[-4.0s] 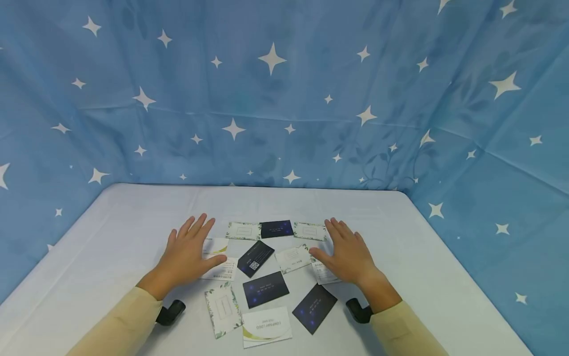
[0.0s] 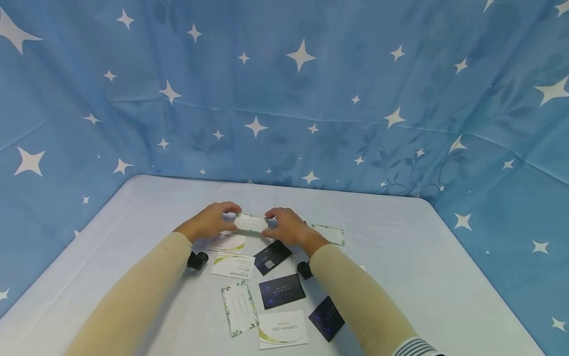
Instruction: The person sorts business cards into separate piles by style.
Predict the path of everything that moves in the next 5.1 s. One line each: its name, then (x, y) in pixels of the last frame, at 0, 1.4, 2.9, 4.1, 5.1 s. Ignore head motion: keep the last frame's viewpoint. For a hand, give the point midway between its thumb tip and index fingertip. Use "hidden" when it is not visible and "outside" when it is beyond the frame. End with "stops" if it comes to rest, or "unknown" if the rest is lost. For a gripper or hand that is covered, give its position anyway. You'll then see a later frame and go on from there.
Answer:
white card with leafy border: (252, 223) (225, 212) stops
left hand: (244, 219) (219, 211) (229, 225) (223, 307) (229, 304)
right hand: (267, 223) (243, 213) (246, 229) (241, 315) (248, 311)

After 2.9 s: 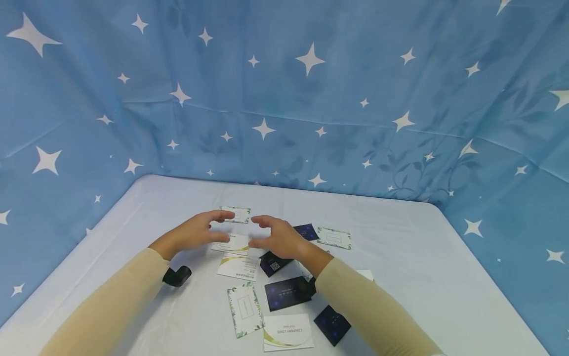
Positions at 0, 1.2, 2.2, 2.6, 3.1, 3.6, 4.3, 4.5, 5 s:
white card with leafy border: (245, 310) (242, 308) (245, 306) (242, 307) (241, 293) (240, 266) (236, 233) (235, 222) (232, 215)
left hand: (236, 226) (230, 308) (235, 305) (231, 302) (230, 287) (229, 264) (226, 231) (226, 220) (224, 213)
right hand: (253, 231) (246, 316) (254, 312) (253, 308) (255, 302) (257, 271) (254, 235) (252, 224) (249, 216)

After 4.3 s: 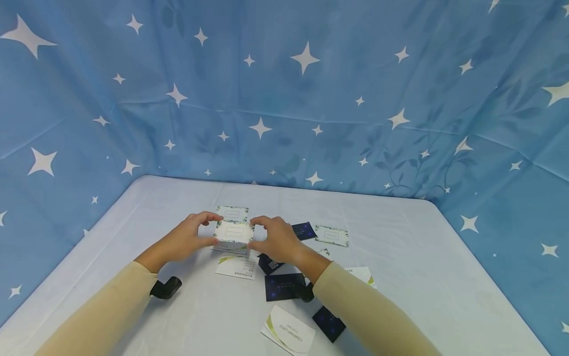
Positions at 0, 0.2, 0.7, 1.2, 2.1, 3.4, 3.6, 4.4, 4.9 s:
white card with leafy border: (234, 232) (233, 221) (230, 214) (230, 212) (231, 212) (241, 212) stops
left hand: (224, 230) (224, 219) (222, 212) (223, 213) (222, 212) (262, 209) (284, 216) (324, 233) (327, 235)
right hand: (252, 234) (250, 223) (247, 215) (246, 213) (248, 213) (305, 215) (330, 224) (348, 238) (349, 237)

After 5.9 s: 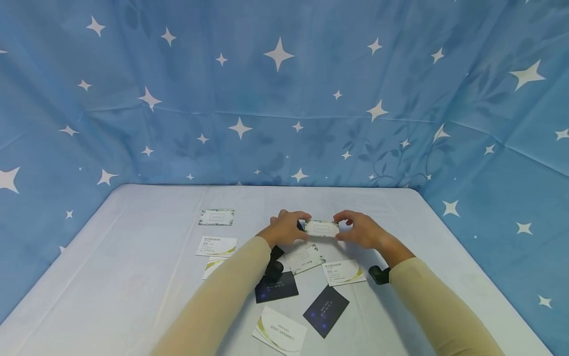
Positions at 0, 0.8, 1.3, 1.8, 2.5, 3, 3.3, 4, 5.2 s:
white card with leafy border: (322, 228) (283, 218) (253, 217) (231, 215) (216, 216) stops
left hand: (315, 228) (276, 214) (246, 214) (224, 213) unknown
right hand: (339, 227) (303, 216) (272, 215) (249, 213) (234, 214) (231, 214) (232, 216) (233, 217) (287, 212)

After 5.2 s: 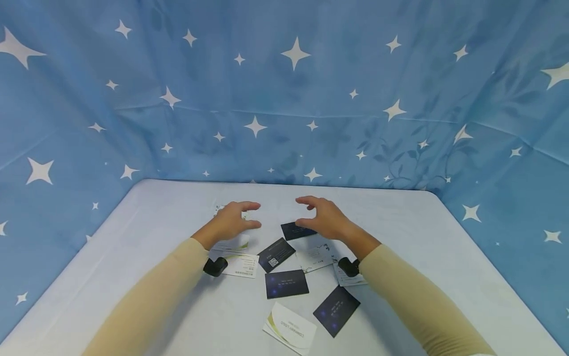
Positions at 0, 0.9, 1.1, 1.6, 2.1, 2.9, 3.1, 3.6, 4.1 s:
white card with leafy corner: (316, 256) (318, 259) (317, 259) (315, 257) (317, 253) (287, 234) (274, 230) (248, 216) (234, 213)
left hand: (264, 215) (312, 263) (311, 262) (312, 260) (312, 256) (280, 232) (268, 226) (243, 214) (230, 211)
right hand: (299, 211) (328, 256) (327, 256) (326, 254) (327, 250) (302, 234) (292, 230) (267, 217) (252, 213)

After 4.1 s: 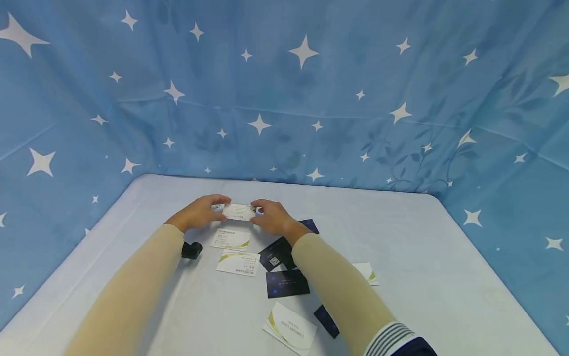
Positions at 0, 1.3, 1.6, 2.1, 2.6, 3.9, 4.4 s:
left hand: (232, 209) (223, 208) (222, 208) (223, 209) (223, 207) (292, 229) (292, 228)
right hand: (254, 212) (245, 210) (246, 210) (248, 211) (249, 211) (314, 227) (312, 225)

